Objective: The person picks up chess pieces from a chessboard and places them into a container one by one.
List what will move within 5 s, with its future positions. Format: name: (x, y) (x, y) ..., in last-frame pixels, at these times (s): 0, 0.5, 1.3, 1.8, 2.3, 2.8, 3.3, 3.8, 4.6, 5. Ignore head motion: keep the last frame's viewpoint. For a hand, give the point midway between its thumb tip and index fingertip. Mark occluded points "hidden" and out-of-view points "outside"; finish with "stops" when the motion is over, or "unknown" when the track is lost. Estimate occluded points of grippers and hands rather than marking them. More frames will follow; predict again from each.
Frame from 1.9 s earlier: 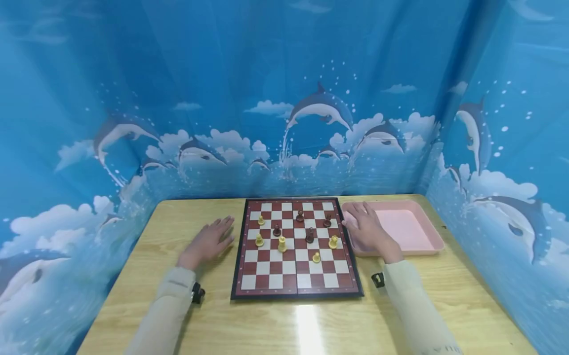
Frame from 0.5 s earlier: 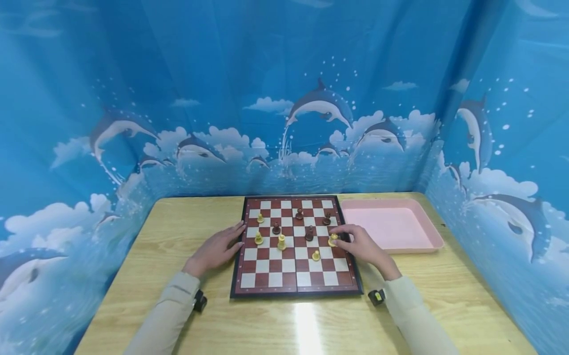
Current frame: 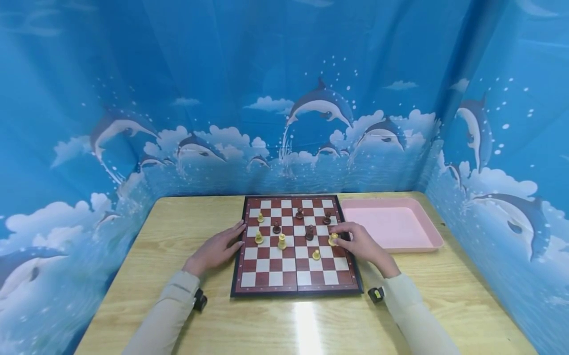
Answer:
cream chess pawn: (333, 240) (333, 241) (330, 237) (330, 236) (336, 233) (347, 230) (359, 228) (363, 228) stops
right hand: (331, 237) (331, 241) (329, 234) (329, 234) (334, 231) (347, 228) (360, 227) (363, 225) stops

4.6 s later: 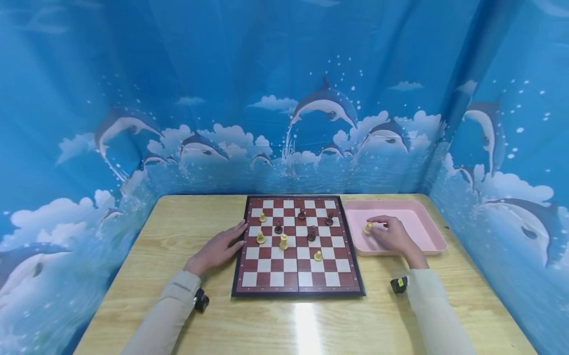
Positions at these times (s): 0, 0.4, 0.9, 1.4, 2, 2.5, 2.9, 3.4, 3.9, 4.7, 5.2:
dark brown chess pawn: (329, 220) (329, 220) (329, 220) (329, 220) (329, 220) (329, 220) (329, 219) (329, 220) (329, 220) (337, 212) (347, 211)
right hand: (368, 225) (369, 225) (366, 226) (360, 224) (349, 217) (337, 214) (331, 213) (329, 215) (328, 216) (336, 206) (347, 206)

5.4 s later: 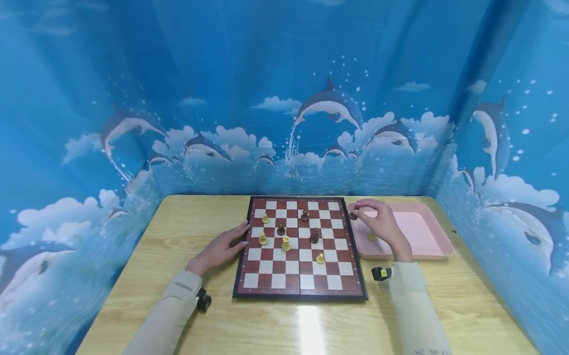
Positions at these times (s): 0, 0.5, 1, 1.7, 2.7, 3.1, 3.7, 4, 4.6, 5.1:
dark brown chess pawn: (354, 214) (363, 216) (375, 219) (383, 225) (389, 229) stops
right hand: (354, 208) (363, 211) (375, 215) (385, 220) (390, 226) (389, 226) (377, 223) (362, 227) (335, 243) (322, 255)

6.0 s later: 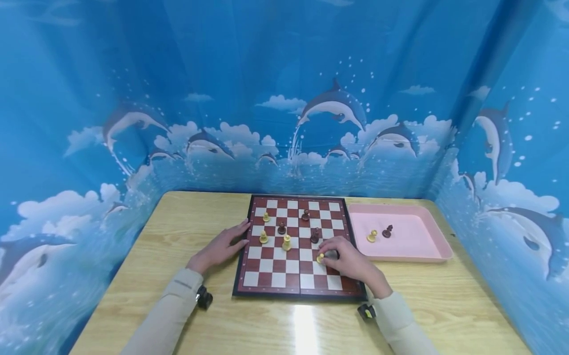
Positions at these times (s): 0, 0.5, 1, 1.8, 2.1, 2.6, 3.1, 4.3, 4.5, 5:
cream chess pawn: (320, 258) (320, 255) (327, 252) (350, 251) (359, 251) (378, 252) (392, 247) (393, 244) (393, 244) (392, 249)
right hand: (319, 260) (318, 257) (325, 253) (349, 252) (357, 253) (377, 253) (393, 248) (394, 243) stops

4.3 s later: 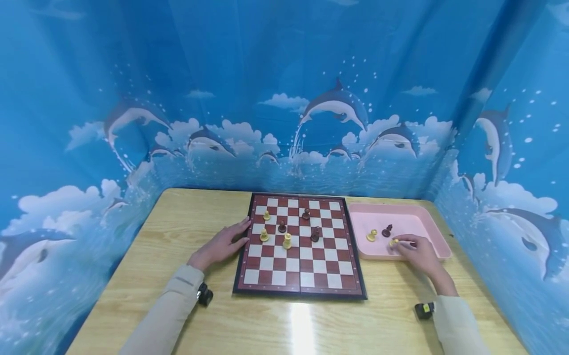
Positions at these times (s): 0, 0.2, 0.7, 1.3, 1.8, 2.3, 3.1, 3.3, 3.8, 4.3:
dark brown chess rook: (315, 236) (315, 236) (315, 236) (315, 236) (315, 236) (315, 236) (315, 236) (315, 236) (322, 230) (330, 232)
right hand: (393, 243) (394, 243) (397, 241) (388, 238) (367, 236) (334, 238) (313, 232) (312, 232) (319, 225) (329, 229)

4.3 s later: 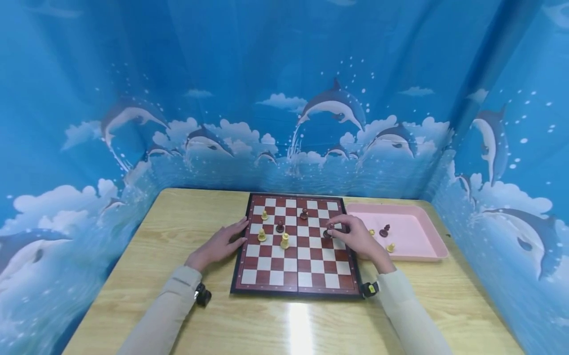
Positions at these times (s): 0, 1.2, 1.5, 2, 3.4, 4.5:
dark brown chess rook: (328, 232) (351, 235) (358, 235) (371, 237) (398, 237) (395, 237)
right hand: (327, 228) (354, 232) (358, 232) (373, 233) (400, 233) (399, 230)

